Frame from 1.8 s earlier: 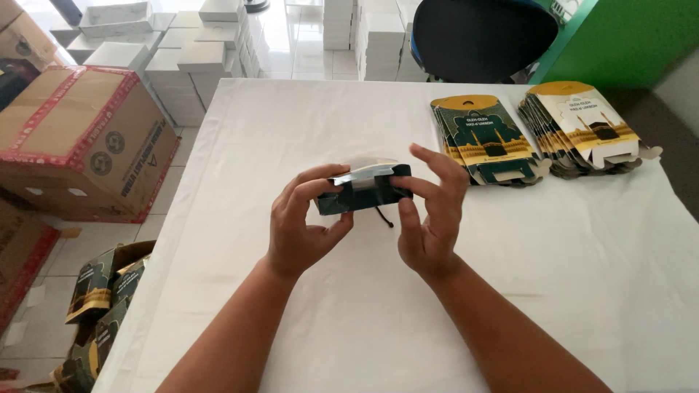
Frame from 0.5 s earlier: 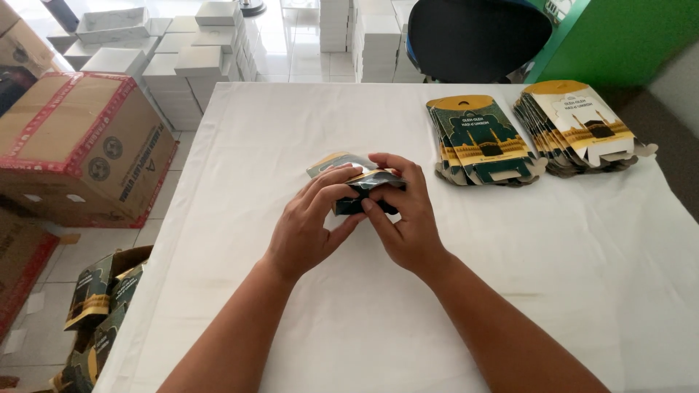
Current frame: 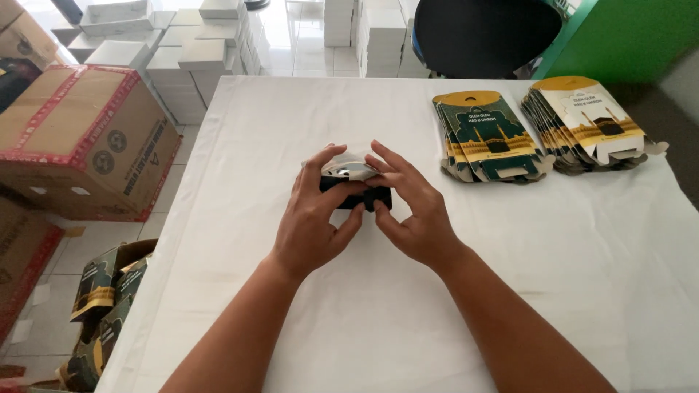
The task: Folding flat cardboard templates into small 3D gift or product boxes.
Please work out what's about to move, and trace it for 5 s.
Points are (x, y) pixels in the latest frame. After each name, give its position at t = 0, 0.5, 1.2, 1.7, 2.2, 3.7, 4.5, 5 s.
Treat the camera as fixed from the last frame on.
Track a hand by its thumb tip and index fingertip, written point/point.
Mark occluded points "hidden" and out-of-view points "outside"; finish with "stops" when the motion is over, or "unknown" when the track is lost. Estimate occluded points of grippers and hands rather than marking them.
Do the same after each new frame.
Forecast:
green and gold cardboard gift box: (354, 186) (352, 185) (347, 178) (346, 182) (363, 183) (372, 195) (372, 173) (370, 199)
left hand: (362, 205)/(362, 192) (361, 205)/(366, 189) (345, 185)/(332, 175) (342, 187)/(297, 164) (379, 223)/(361, 163) (391, 238)/(367, 187) (391, 238)/(339, 146) (375, 234)/(350, 170)
right hand: (375, 202)/(366, 184) (372, 195)/(380, 188) (370, 195)/(373, 171) (357, 211)/(378, 170) (355, 220)/(374, 188) (375, 203)/(391, 154) (372, 196)/(404, 147) (362, 226)/(393, 159)

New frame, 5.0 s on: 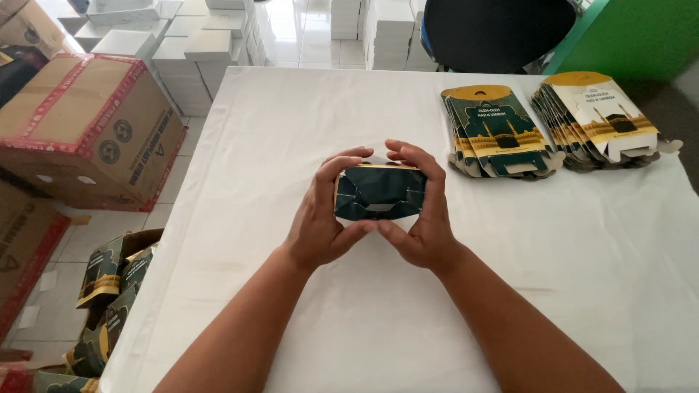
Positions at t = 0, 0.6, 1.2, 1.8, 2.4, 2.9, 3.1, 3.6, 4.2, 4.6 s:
green and gold cardboard gift box: (379, 192) (378, 185) (381, 149) (353, 170) (365, 190) stops
left hand: (383, 227)/(360, 162) (371, 200)/(351, 160) (350, 169)/(285, 124) (378, 202)/(324, 135) (376, 207)/(358, 150) (392, 229)/(350, 145) (342, 174)/(354, 153) (329, 169)/(327, 138) (370, 188)/(350, 188) (366, 184)/(347, 184)
right hand: (370, 218)/(404, 151) (378, 205)/(417, 158) (420, 156)/(452, 125) (396, 173)/(386, 155) (404, 211)/(378, 193) (412, 197)/(407, 191) (404, 181)/(399, 167) (395, 187)/(431, 146) (363, 194)/(374, 164) (409, 179)/(396, 163)

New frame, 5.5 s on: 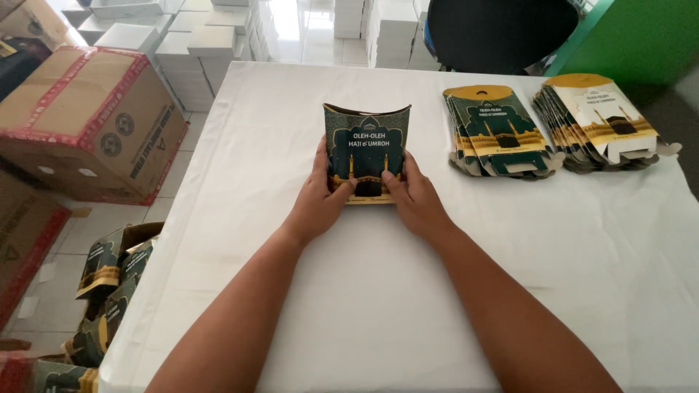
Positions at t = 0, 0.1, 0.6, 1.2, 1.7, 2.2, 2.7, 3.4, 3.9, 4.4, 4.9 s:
green and gold cardboard gift box: (367, 155) (362, 157) (117, 179) (87, 294) hidden hidden hidden hidden hidden hidden hidden
green and gold cardboard gift box: (500, 129) (500, 129) (500, 129) (500, 129) (500, 129) (500, 129) (498, 121) (395, 137) (363, 141) (368, 147) (364, 156)
left hand: (357, 179)/(327, 130) (353, 182)/(322, 135) (110, 209)/(91, 199) (56, 311)/(25, 290) (141, 210)/(133, 199) (366, 192)/(365, 175) (367, 196)/(367, 178) (290, 138)/(352, 163) (343, 152)/(338, 136) (372, 170)/(337, 148) (400, 209)/(338, 114)
right hand: (380, 171)/(394, 149) (381, 175)/(384, 155) (378, 191)/(374, 188) (374, 207)/(372, 192) (365, 204)/(367, 189) (382, 185)/(381, 173) (462, 146)/(503, 124) (444, 138)/(436, 136) (401, 168)/(403, 128) (409, 180)/(418, 129) (408, 221)/(383, 137)

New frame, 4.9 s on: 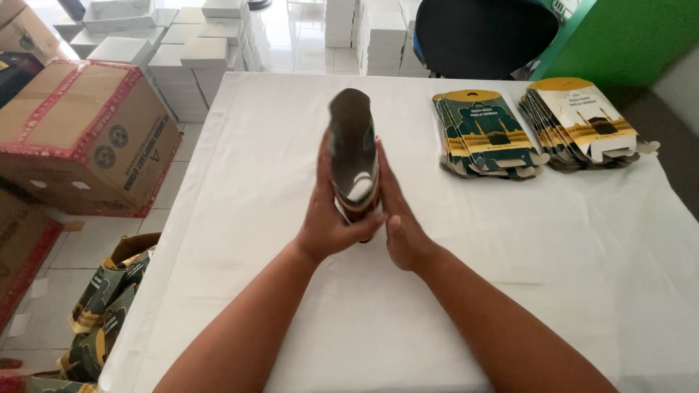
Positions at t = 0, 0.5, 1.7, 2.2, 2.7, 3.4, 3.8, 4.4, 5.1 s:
green and gold cardboard gift box: (355, 162) (373, 175) (380, 171) (377, 168) (379, 172) (381, 186) (384, 185) (371, 161) (380, 170)
left hand: (391, 212)/(329, 122) (390, 215)/(345, 162) (379, 206)/(365, 168) (379, 209)/(371, 193) (359, 187)/(339, 142) (379, 222)/(385, 204) (382, 220)/(382, 203) (346, 180)/(333, 151) (373, 199)/(369, 175)
right hand: (398, 222)/(373, 143) (392, 190)/(388, 163) (382, 199)/(384, 184) (388, 202)/(388, 187) (410, 176)/(412, 158) (390, 215)/(414, 184) (395, 218)/(400, 200) (422, 197)/(428, 154) (387, 177)/(390, 184)

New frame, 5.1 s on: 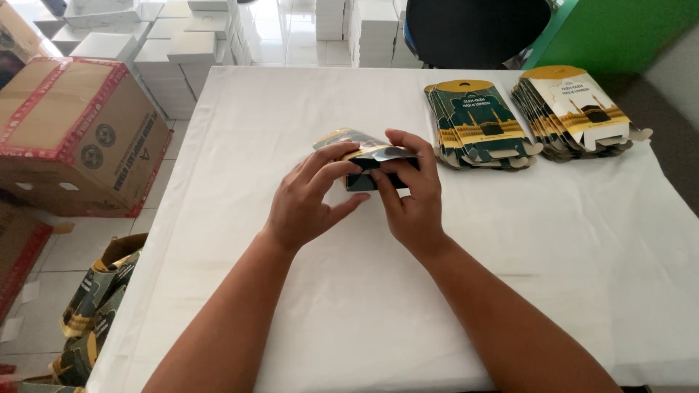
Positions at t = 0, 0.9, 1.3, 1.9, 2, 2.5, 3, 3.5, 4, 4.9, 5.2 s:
green and gold cardboard gift box: (369, 163) (354, 168) (353, 166) (358, 149) (358, 150) (352, 156) (374, 182) (364, 181) (364, 176) (357, 168) (367, 178)
left hand: (364, 193)/(359, 168) (351, 184)/(360, 170) (357, 187)/(357, 178) (332, 155)/(324, 149) (331, 154)/(323, 146) (333, 184)/(316, 140) (385, 232)/(372, 180) (375, 220)/(352, 177) (385, 215)/(358, 162) (345, 187)/(328, 132) (363, 217)/(346, 162)
right hand: (377, 170)/(381, 178) (366, 184)/(363, 165) (366, 180)/(365, 165) (382, 166)/(391, 139) (382, 167)/(392, 139) (351, 194)/(377, 156) (387, 200)/(382, 158) (373, 183)/(395, 137) (370, 185)/(386, 141) (362, 187)/(391, 141) (368, 205)/(395, 155)

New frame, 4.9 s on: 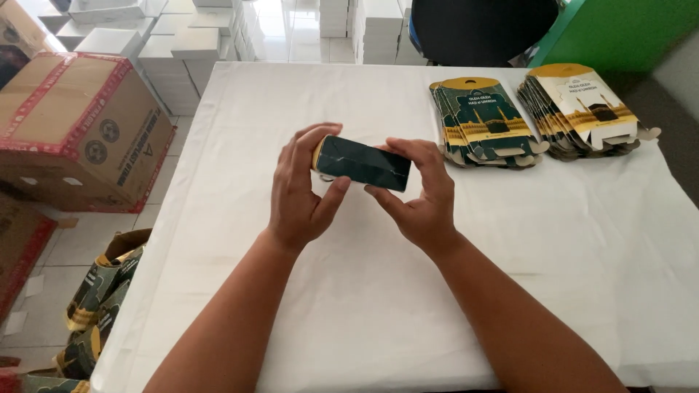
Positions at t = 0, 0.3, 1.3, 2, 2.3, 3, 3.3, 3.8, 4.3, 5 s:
green and gold cardboard gift box: (362, 165) (372, 175) (375, 146) (360, 164) (365, 167) (353, 168) (353, 166) (357, 174) (360, 171) (350, 143)
left hand: (349, 184)/(333, 128) (368, 214)/(351, 159) (354, 163)/(292, 110) (367, 182)/(336, 123) (363, 192)/(361, 128) (323, 158)/(323, 122) (323, 153)/(323, 125) (357, 169)/(336, 176) (333, 155)/(330, 164) (339, 174)/(304, 111)
right hand: (367, 184)/(397, 137) (373, 202)/(401, 152) (398, 153)/(436, 115) (422, 148)/(411, 139) (407, 173)/(391, 164) (397, 157)/(388, 151) (393, 164)/(409, 141) (358, 182)/(350, 158) (402, 165)/(391, 145) (373, 163)/(371, 151)

